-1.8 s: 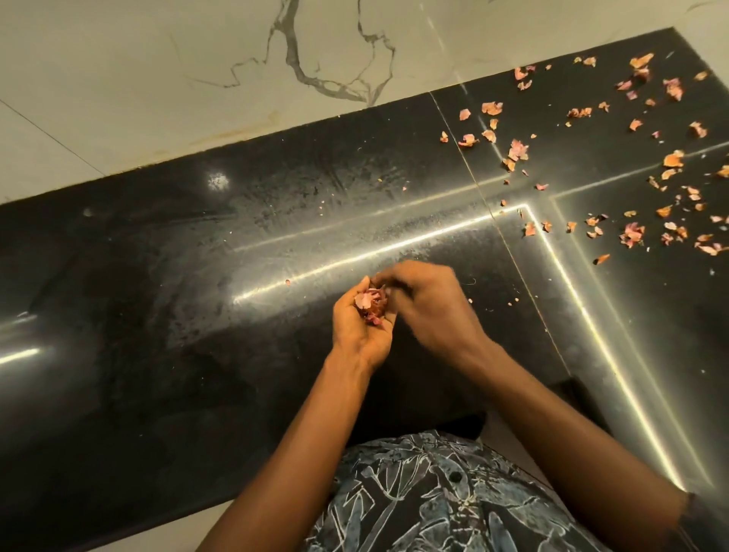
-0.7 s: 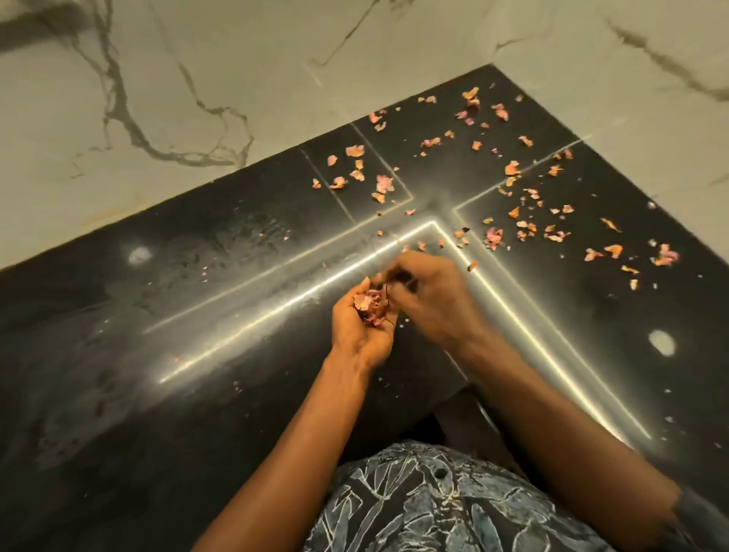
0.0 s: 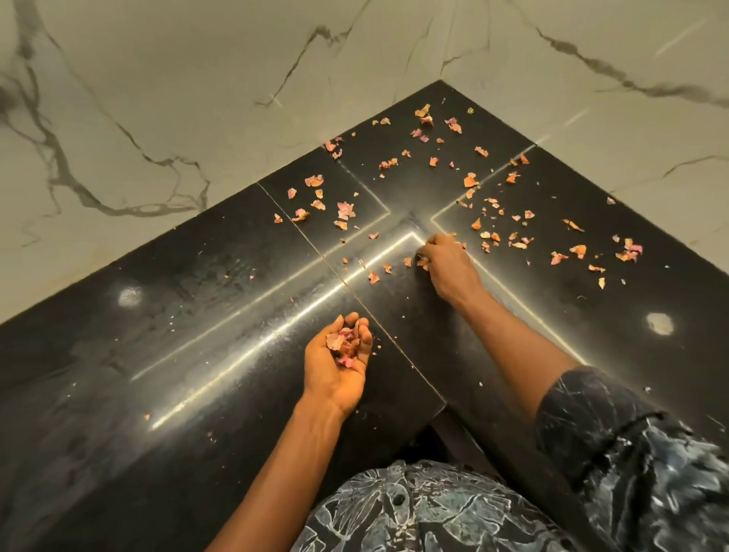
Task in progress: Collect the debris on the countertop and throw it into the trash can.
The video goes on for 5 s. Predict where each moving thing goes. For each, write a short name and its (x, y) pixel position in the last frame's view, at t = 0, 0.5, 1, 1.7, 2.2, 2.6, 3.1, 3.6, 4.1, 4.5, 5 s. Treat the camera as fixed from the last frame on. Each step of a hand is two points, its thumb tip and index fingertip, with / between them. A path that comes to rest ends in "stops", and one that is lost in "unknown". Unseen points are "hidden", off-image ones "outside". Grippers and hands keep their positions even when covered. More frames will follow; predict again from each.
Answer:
handful of dried pink peels: (344, 346) (354, 346) (358, 351) (360, 354) (345, 353) (344, 356) (343, 355) (329, 360) (338, 355) (335, 358) (332, 357)
left hand: (348, 321)/(360, 317) (357, 324)/(371, 321) (361, 329)/(375, 328) (363, 332)/(375, 327) (347, 328)/(362, 324) (345, 332)/(360, 329) (346, 330)/(358, 326) (331, 333)/(345, 328) (339, 331)/(353, 327) (336, 332)/(350, 328) (332, 335)/(345, 331)
right hand: (428, 264)/(425, 263) (400, 321)/(393, 317) (432, 308)/(432, 295) (363, 332)/(357, 326) (392, 279)/(385, 276) (392, 304)/(384, 303) (363, 270)/(355, 265) (356, 282)/(347, 274) (389, 286)/(371, 273) (369, 286)/(361, 275) (397, 305)/(390, 307)

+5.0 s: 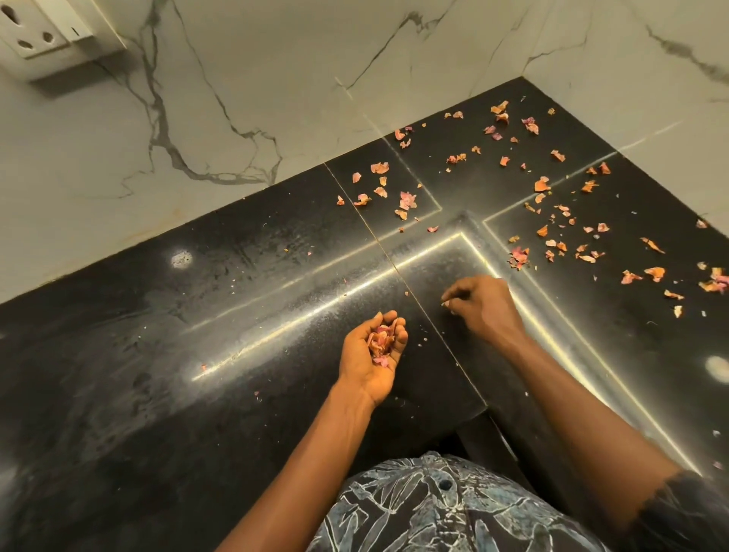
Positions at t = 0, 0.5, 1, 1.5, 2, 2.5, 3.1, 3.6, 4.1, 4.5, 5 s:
handful of dried pink peels: (382, 343) (390, 349) (374, 341) (364, 340) (362, 328) (353, 338) (414, 321) (446, 341) (432, 337) (428, 334) (426, 335)
crumpled pink peel: (519, 257) (519, 257) (519, 257) (519, 257) (519, 257) (519, 257) (491, 290) (460, 326) hidden hidden hidden
left hand: (385, 321)/(398, 319) (394, 322)/(405, 321) (377, 317)/(391, 315) (366, 316)/(380, 312) (364, 308)/(376, 303) (355, 315)/(365, 311) (419, 298)/(435, 296) (457, 317)/(472, 316) (438, 315)/(455, 317) (432, 315)/(448, 315) (431, 315)/(446, 314)
right hand: (451, 302)/(445, 303) (398, 333)/(378, 330) (437, 335)/(431, 332) (419, 333)/(409, 327) (460, 333)/(455, 329) (382, 323)/(375, 315) (516, 282)/(509, 276) (468, 330)/(457, 321) (506, 292)/(506, 284) (483, 323)/(474, 322) (457, 303)/(445, 298)

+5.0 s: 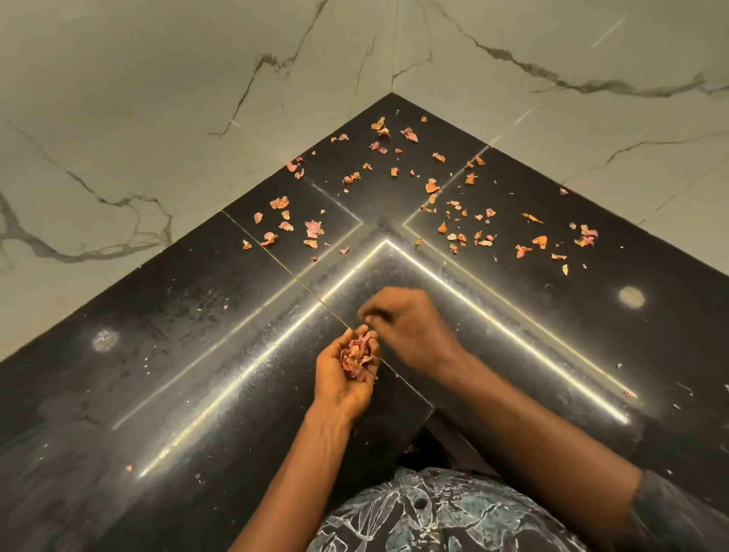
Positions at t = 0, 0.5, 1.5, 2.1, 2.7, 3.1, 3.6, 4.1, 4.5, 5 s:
handful of dried pink peels: (357, 356) (343, 358) (348, 359) (399, 316) (406, 301) (412, 301) (390, 308) (391, 302) stops
left hand: (357, 335)/(369, 331) (343, 333)/(356, 327) (345, 332)/(357, 328) (400, 293)/(415, 292) (407, 283)/(421, 279) (412, 282)/(424, 278) (389, 288)/(403, 284) (384, 283)/(402, 272) (393, 280)/(413, 269) (385, 283)/(404, 273)
right hand: (373, 319)/(361, 318) (405, 268)/(404, 265) (359, 345)/(341, 343) (470, 257)/(465, 244) (446, 279)/(439, 275) (431, 274)/(424, 267) (415, 271)/(420, 270) (418, 285)/(409, 274) (493, 242)/(484, 234) (449, 260)/(451, 263)

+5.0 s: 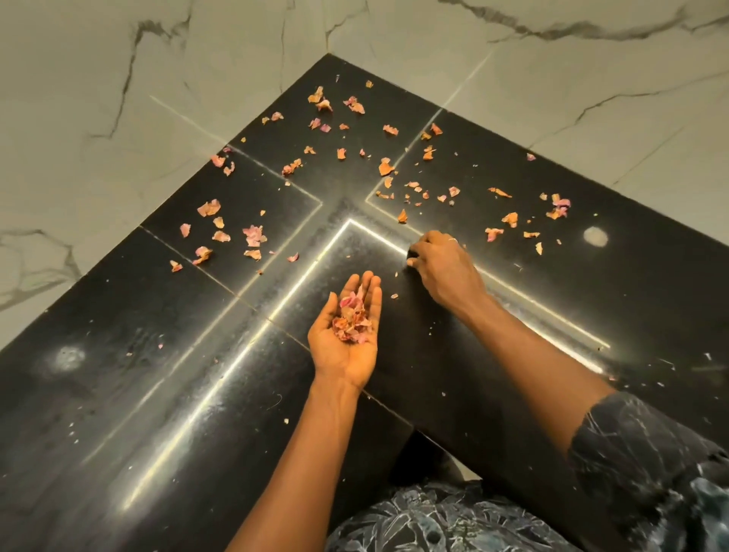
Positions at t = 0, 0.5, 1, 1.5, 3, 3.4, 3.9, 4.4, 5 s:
handful of dried pink peels: (352, 318) (342, 327) (400, 310) (413, 312) (443, 321) (440, 319) (436, 324) (403, 329) (433, 321)
broad orange peel: (510, 219) (510, 219) (510, 219) (510, 219) (510, 219) (510, 219) (510, 219) (510, 219) (487, 246)
left hand: (342, 297)/(363, 282) (332, 302)/(355, 288) (396, 289)/(415, 279) (413, 288)/(433, 279) (440, 299)/(466, 293) (434, 297)/(459, 292) (428, 301)/(455, 294) (398, 304)/(421, 297) (429, 297)/(453, 291)
right hand: (413, 257)/(416, 259) (428, 287)/(418, 286) (423, 285)/(406, 278) (476, 253)/(466, 255) (531, 250)/(522, 240) (509, 288)/(498, 286) (471, 298)/(457, 286) (476, 304)/(470, 298) (494, 255)/(481, 254)

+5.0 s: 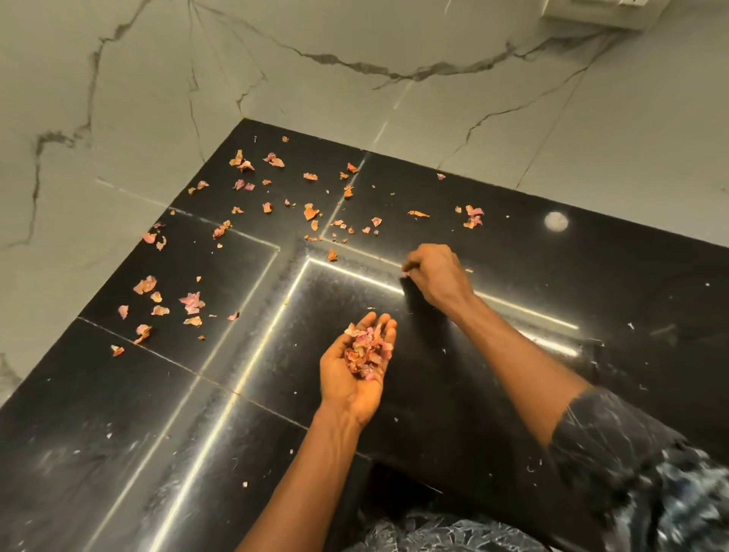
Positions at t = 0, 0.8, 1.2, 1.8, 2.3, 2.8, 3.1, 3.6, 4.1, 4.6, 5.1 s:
handful of dried pink peels: (367, 351) (387, 337) (381, 331) (380, 333) (370, 339) (387, 329) (385, 329) (375, 341) (383, 328) (378, 330) (361, 347)
broad orange peel: (417, 265) (398, 304) (404, 297) (406, 298) hidden hidden hidden hidden hidden hidden hidden
left hand: (359, 329)/(381, 318) (384, 316)/(407, 305) (377, 309)/(396, 300) (369, 313)/(390, 303) (360, 319)/(379, 310) (384, 310)/(400, 299) (381, 311)/(398, 299) (370, 320)/(390, 310) (377, 310)/(397, 300) (371, 315)/(387, 304) (353, 325)/(372, 314)
right hand: (419, 274)/(408, 276) (484, 226)/(480, 221) (453, 259)/(442, 260) (414, 289)/(400, 282) (417, 301)/(408, 301) (451, 254)/(448, 244) (483, 220)/(500, 214) (444, 200)/(438, 183) (440, 238)/(430, 235) (388, 302)/(377, 293) (430, 219)/(439, 220)

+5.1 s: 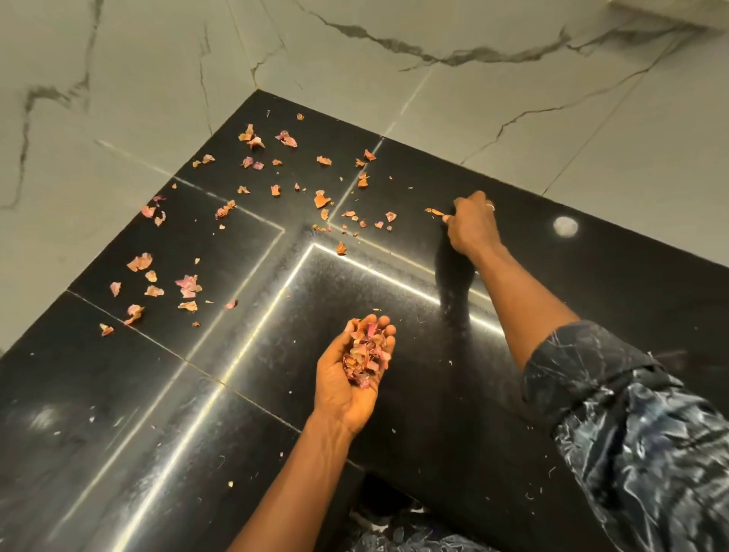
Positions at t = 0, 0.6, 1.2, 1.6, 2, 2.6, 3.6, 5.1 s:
handful of dried pink peels: (366, 353) (353, 358) (354, 357) (344, 368) (345, 373) (329, 381) (298, 402) (276, 420)
small dark orange peel: (341, 248) (341, 248) (341, 248) (341, 248) (341, 248) (341, 248) (341, 248) (328, 372)
left hand: (359, 328)/(380, 319) (344, 331)/(365, 322) (344, 335)/(366, 326) (342, 334)/(357, 331) (339, 346)/(360, 337) (321, 354)/(344, 344) (291, 376)/(311, 362) (265, 394)/(285, 378)
right hand: (449, 218)/(458, 220) (479, 238)/(464, 241) (429, 304)/(421, 301) (352, 355)/(338, 355) (415, 288)/(409, 281) (400, 249)/(391, 251) (398, 249)/(396, 260) (332, 373)/(325, 371)

